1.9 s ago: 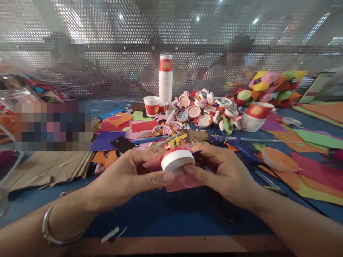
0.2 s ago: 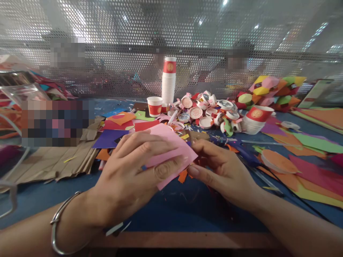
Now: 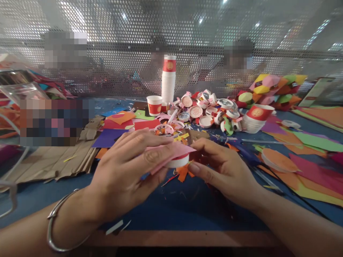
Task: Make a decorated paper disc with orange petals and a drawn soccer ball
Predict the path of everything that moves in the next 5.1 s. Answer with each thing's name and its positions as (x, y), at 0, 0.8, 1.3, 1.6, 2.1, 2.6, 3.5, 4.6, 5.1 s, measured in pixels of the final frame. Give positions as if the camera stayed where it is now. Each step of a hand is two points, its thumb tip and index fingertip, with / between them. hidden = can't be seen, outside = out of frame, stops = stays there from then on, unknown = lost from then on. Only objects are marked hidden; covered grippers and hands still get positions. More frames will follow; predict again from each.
white and red paper cup base: (178, 161) (164, 143) (163, 146) (161, 144) (165, 147) (166, 150) (169, 151) (169, 153) (170, 165)
pink paper sheet: (173, 152) (162, 164) (164, 167) (165, 165) (170, 163) (171, 166) (173, 167) (171, 171) (156, 180)
small metal scissors: hidden (207, 178) (211, 155) (196, 144) (185, 145) (187, 146) (185, 145) (188, 149) (186, 146)
left hand: (163, 166)/(188, 150) (164, 136)/(167, 140) (166, 145)/(166, 142) (164, 141)/(166, 139) (165, 146)/(168, 140) (168, 146)/(171, 142) (171, 148)/(173, 144) (173, 151)/(172, 149) (176, 166)/(170, 162)
right hand: (185, 166)/(185, 161) (223, 191)/(226, 196) (215, 163)/(220, 169) (197, 148)/(193, 141) (187, 145)/(177, 145) (189, 146)/(179, 144) (191, 149)/(174, 147) (193, 145)/(178, 147) (188, 152)/(181, 150)

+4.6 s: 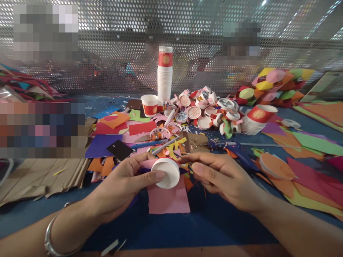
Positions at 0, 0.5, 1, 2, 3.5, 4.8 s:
white and red paper cup base: (166, 173) (167, 182) (175, 198) (173, 172) (172, 168) (170, 170)
pink paper sheet: (168, 194) (152, 202) (154, 217) (148, 162) (148, 158) (146, 157)
small metal scissors: (185, 165) (184, 163) (182, 173) (192, 158) (189, 160) (190, 167)
left hand: (170, 172)/(169, 165) (173, 186)/(167, 178) (179, 198)/(174, 186) (176, 179)/(172, 179) (174, 176)/(167, 174) (168, 178)/(156, 183)
right hand: (192, 163)/(176, 160) (186, 173)/(178, 166) (179, 189)/(179, 175) (186, 169)/(185, 163) (195, 161)/(195, 175) (196, 165)/(190, 176)

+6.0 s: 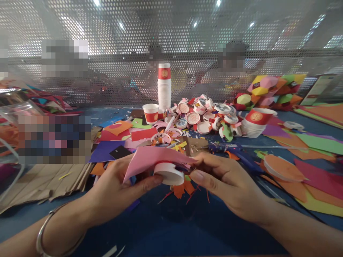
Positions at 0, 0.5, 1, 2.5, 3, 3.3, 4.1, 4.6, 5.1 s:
pink paper sheet: (155, 157) (154, 150) (155, 150) (157, 153) (159, 153) (161, 151) (162, 148) stops
left hand: (163, 178)/(168, 166) (159, 173)/(156, 170) (164, 175)/(160, 171) (164, 181)/(165, 170) (163, 182)/(166, 173) (165, 182)/(170, 177) (166, 184)/(172, 172) (167, 185)/(172, 172) (163, 176)/(165, 172)
right hand: (189, 170)/(186, 179) (190, 173)/(190, 182) (187, 172)/(189, 182) (187, 173)/(186, 182) (186, 174)/(189, 185) (187, 174)/(190, 188) (191, 171)/(190, 182) (190, 171)/(187, 183) (191, 168)/(185, 179)

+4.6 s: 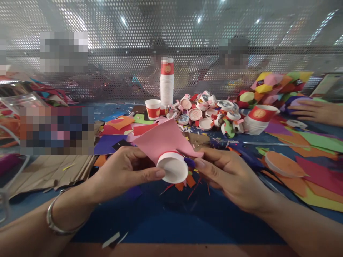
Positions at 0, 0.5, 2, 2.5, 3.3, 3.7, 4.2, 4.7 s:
white and red paper cup base: (172, 167) (169, 166) (172, 172) (168, 172) (167, 172) (168, 174) (169, 171) (168, 171)
pink paper sheet: (165, 141) (166, 140) (171, 144) (176, 145) (175, 146) (177, 148) (179, 144) (181, 148)
small metal scissors: (188, 156) (187, 157) (184, 161) (185, 161) (184, 163) (184, 164) (185, 162) (185, 162)
left hand: (169, 175)/(174, 163) (165, 167)/(167, 164) (167, 172)/(167, 167) (168, 166)/(172, 161) (168, 167)/(166, 163) (169, 167)/(165, 167) (171, 174)/(172, 166) (169, 173)/(165, 168)
right hand: (192, 162)/(188, 174) (192, 159)/(186, 171) (189, 163)/(191, 181) (189, 162)/(196, 180) (186, 164)/(191, 181) (185, 165)/(194, 182) (187, 164)/(195, 182) (187, 164)/(189, 178)

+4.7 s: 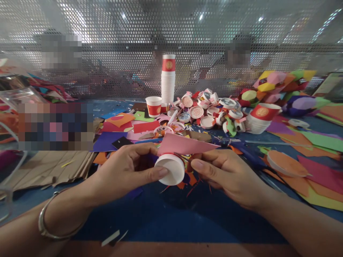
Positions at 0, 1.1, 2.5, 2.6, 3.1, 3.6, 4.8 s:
white and red paper cup base: (170, 168) (165, 156) (170, 165) (169, 165) (168, 162) (171, 166) (168, 164)
pink paper sheet: (183, 145) (187, 135) (191, 146) (192, 145) (193, 144) (193, 147) (187, 148)
small metal scissors: (187, 159) (187, 151) (190, 161) stops
left hand: (170, 170)/(167, 165) (166, 158)/(160, 159) (169, 164)/(172, 155) (169, 163)/(172, 155) (169, 165)/(171, 157) (173, 169)/(176, 160) (169, 163)/(172, 155)
right hand: (190, 162)/(191, 176) (196, 154)/(199, 174) (191, 158)/(189, 174) (191, 158)/(189, 173) (191, 156)/(193, 174) (191, 157)/(191, 174) (190, 158)/(195, 175)

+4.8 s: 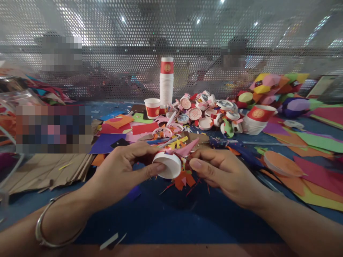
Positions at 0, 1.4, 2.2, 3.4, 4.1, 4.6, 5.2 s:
white and red paper cup base: (167, 165) (170, 173) (168, 171) (156, 146) (150, 144) (150, 147) (156, 156)
pink paper sheet: (185, 149) (187, 155) (183, 153) (166, 171) stops
small metal scissors: (186, 161) (184, 165) (185, 165) (179, 159) (179, 192) (174, 193) hidden
left hand: (168, 165)/(171, 157) (169, 170)/(174, 160) (167, 167)/(161, 162) (156, 144)/(153, 142) (153, 147)/(154, 141) (147, 144)/(153, 136) (160, 154)/(159, 144)
right hand: (189, 159)/(193, 176) (187, 163)/(192, 182) (188, 165)/(192, 180) (181, 168)/(183, 171) (177, 203)/(174, 191) (181, 188)/(181, 184) (177, 167)/(168, 161)

